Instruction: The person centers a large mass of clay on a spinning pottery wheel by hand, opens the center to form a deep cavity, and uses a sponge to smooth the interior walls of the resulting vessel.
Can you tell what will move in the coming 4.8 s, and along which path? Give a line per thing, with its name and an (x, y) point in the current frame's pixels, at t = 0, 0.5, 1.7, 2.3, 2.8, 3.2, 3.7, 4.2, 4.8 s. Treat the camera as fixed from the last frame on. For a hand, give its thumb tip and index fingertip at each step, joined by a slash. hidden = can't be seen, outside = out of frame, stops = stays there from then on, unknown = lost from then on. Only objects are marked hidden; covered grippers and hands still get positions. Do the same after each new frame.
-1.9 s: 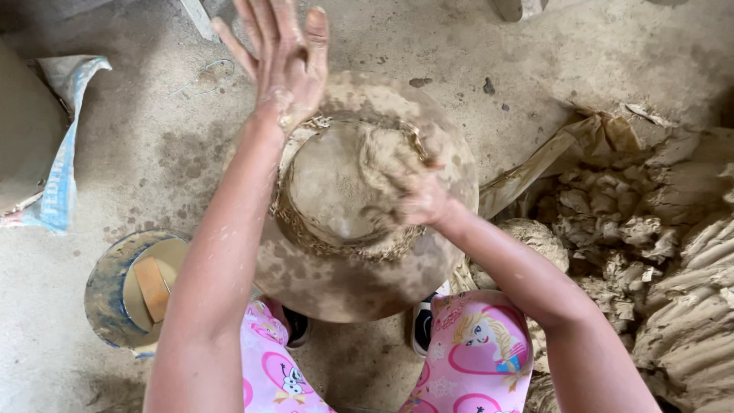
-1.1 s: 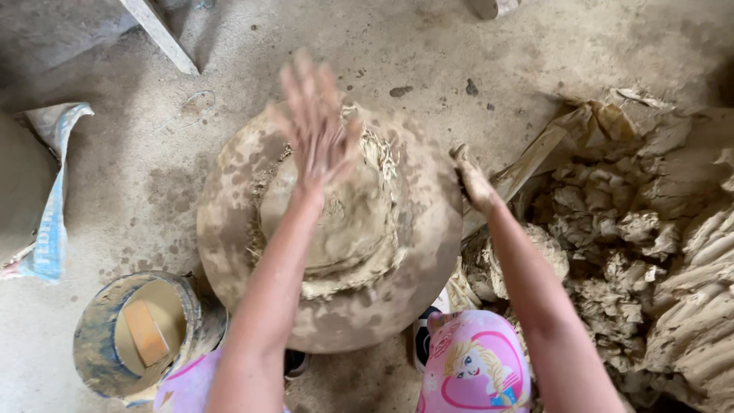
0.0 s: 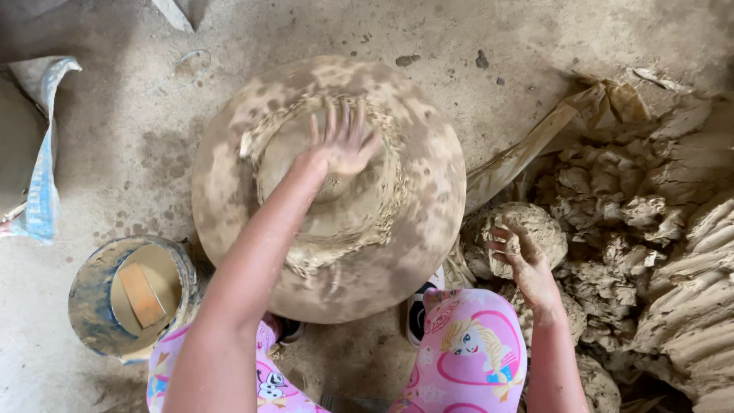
large round clay mass: (328, 178) (328, 175) (325, 176) (333, 166) (331, 165) (331, 161) (328, 171) (325, 167) (324, 174)
left hand: (380, 130)/(358, 98) (382, 92)/(355, 47) (372, 115)/(354, 81) (370, 136)/(347, 99) (372, 140)/(357, 103) (368, 131)/(355, 97) (375, 139)/(358, 109) (371, 136)/(349, 98) (291, 140)/(255, 141)
right hand: (505, 244)/(503, 219) (515, 239)/(513, 222) (522, 237)/(518, 221) (520, 235)/(518, 217) (521, 230)/(512, 216) (529, 231)/(516, 217) (538, 230)/(532, 211) (542, 212)/(536, 197) (451, 215)/(454, 205)

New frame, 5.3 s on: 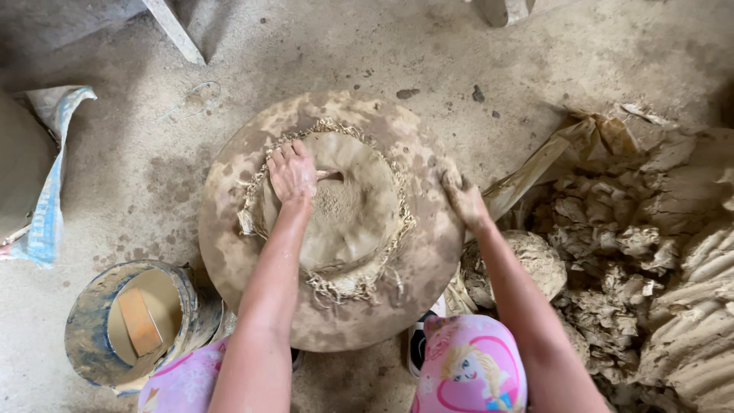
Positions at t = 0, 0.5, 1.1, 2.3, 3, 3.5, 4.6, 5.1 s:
left hand: (307, 159)/(293, 148) (309, 149)/(301, 145) (344, 163)/(309, 132) (348, 175)/(324, 144) (356, 176)/(304, 136) (348, 174)/(300, 143) (341, 172)/(340, 141) (356, 121)/(338, 121)
right hand: (442, 176)/(448, 170) (471, 248)/(470, 239) (450, 197)/(462, 188) (448, 202)/(461, 195) (463, 174)/(476, 160) (450, 219)/(456, 215) (452, 236)/(470, 228) (449, 240)/(455, 230)

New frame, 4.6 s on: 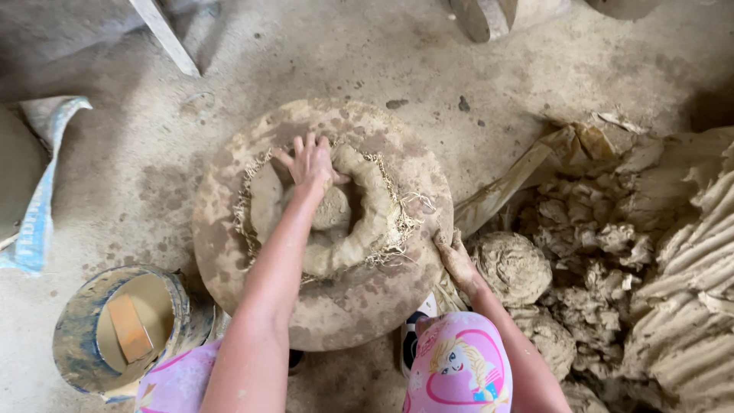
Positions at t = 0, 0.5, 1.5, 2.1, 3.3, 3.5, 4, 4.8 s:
round pottery wheel: (323, 225) (313, 226) (316, 227) (309, 256) stops
large round clay mass: (322, 210) (317, 212) (318, 213) (330, 185) (310, 242) (312, 243) (313, 237) (313, 237)
small clay lump: hidden hidden hidden (368, 134) (312, 175) (329, 180) (343, 164) (355, 160)
left hand: (328, 177)/(326, 148) (341, 129)/(324, 131) (290, 116)/(296, 122) (345, 140)/(339, 128) (305, 180)/(293, 154) (319, 201)/(307, 162) (315, 196)/(298, 148) (280, 165)/(272, 145)
right hand: (437, 234)/(454, 227) (434, 237)/(440, 229) (437, 211)/(445, 202) (364, 143)/(355, 98) (318, 201)/(315, 168) (324, 188)/(323, 157) (348, 180)/(343, 149) (349, 187)/(352, 143)

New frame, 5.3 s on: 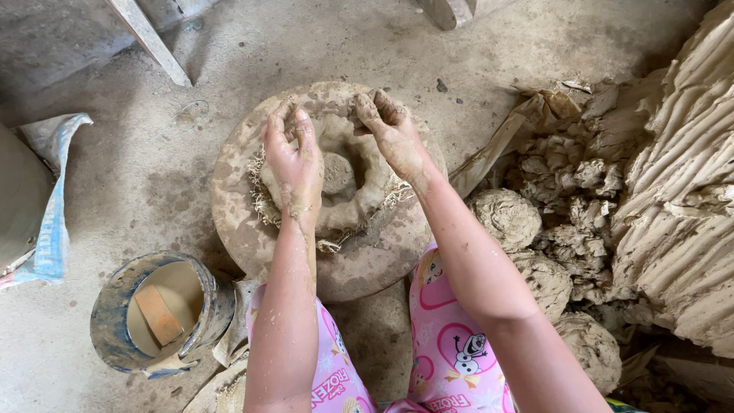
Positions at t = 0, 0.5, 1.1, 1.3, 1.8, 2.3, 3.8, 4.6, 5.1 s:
large round clay mass: (331, 174) (331, 174) (331, 174) (331, 174) (331, 174) (331, 174) (331, 174) (337, 181) (334, 193)
small clay lump: (376, 109) (377, 102) (365, 111) (367, 112) (349, 102) (361, 106) (367, 114) (377, 94) (355, 104)
left hand: (302, 113)/(296, 104) (303, 115)/(296, 104) (303, 114)/(292, 102) (303, 115)/(291, 102) (303, 114)/(292, 102) (303, 114)/(291, 100) (297, 114)/(286, 104) (294, 138)/(291, 130) (327, 132)/(312, 130)
right hand: (362, 104)/(352, 109) (370, 95)/(366, 96) (370, 113)/(368, 108) (363, 117)/(363, 113) (361, 130)/(350, 96) (361, 103)/(357, 109) (363, 112)/(360, 105) (371, 92)/(368, 89) (362, 109)/(347, 99)

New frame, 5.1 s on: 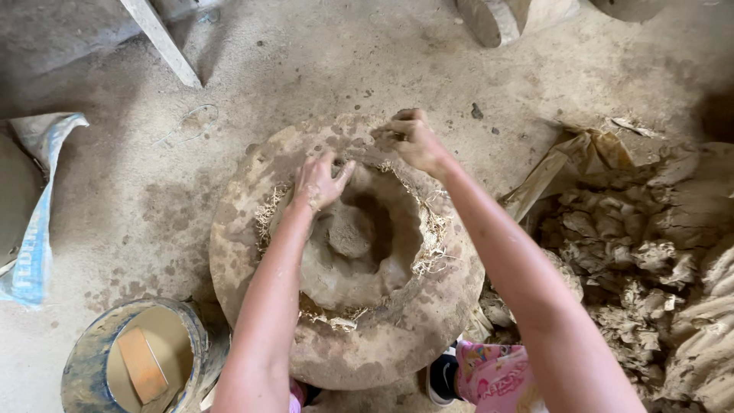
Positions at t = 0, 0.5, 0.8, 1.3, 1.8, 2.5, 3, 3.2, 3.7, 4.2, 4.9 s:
large round clay mass: (351, 234) (350, 239) (347, 231) (342, 238) (336, 228) (331, 226) (330, 228) (328, 228) (334, 233) (334, 232) (322, 231)
small clay lump: (387, 135) (337, 140) (423, 113) (456, 210) hidden hidden hidden hidden hidden hidden hidden
scrap of clay-coated straw: hidden hidden hidden hidden hidden hidden hidden hidden hidden (416, 191) (470, 198)
left hand: (348, 165)/(330, 157) (346, 195)/(315, 152) (366, 200)/(329, 155) (357, 204)/(318, 155) (355, 199)/(321, 160) (334, 183)/(302, 161) (326, 180)/(307, 155) (338, 192)/(318, 152) (328, 178)/(314, 151) (333, 181)/(329, 157) (330, 169)/(329, 158)
right hand: (394, 142)/(377, 128) (325, 157)/(331, 151) (409, 117)/(417, 115) (461, 213)/(459, 207) (582, 233)/(576, 228) (461, 245)/(469, 235) (462, 181)/(466, 171) (448, 214)/(453, 202) (488, 221)/(487, 209) (423, 191)/(405, 180) (477, 209)/(475, 194)

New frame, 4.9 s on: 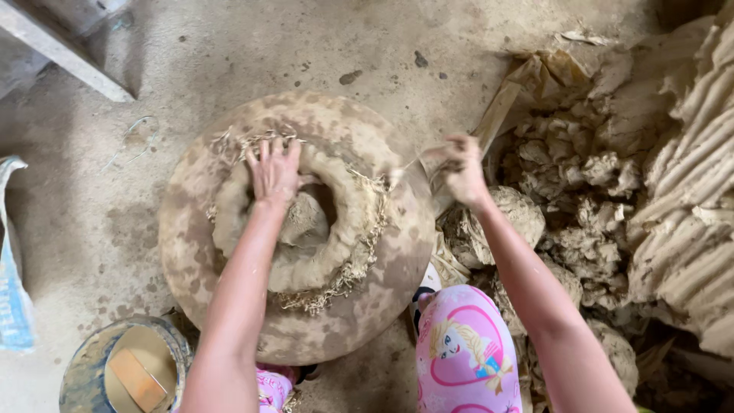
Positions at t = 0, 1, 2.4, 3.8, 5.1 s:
large round clay mass: (295, 218) (310, 220) (301, 211) stops
scrap of clay-coated straw: (427, 161) (490, 266) (492, 250) (486, 244) (498, 234)
left hand: (290, 156)/(286, 144) (311, 201)/(325, 182) (315, 213)/(324, 200) (321, 228)/(330, 222) (317, 227)/(320, 227)
right hand: (437, 170)/(430, 156) (485, 271)/(478, 251) (485, 257)/(477, 239) (486, 244)/(476, 229) (494, 234)/(483, 218)

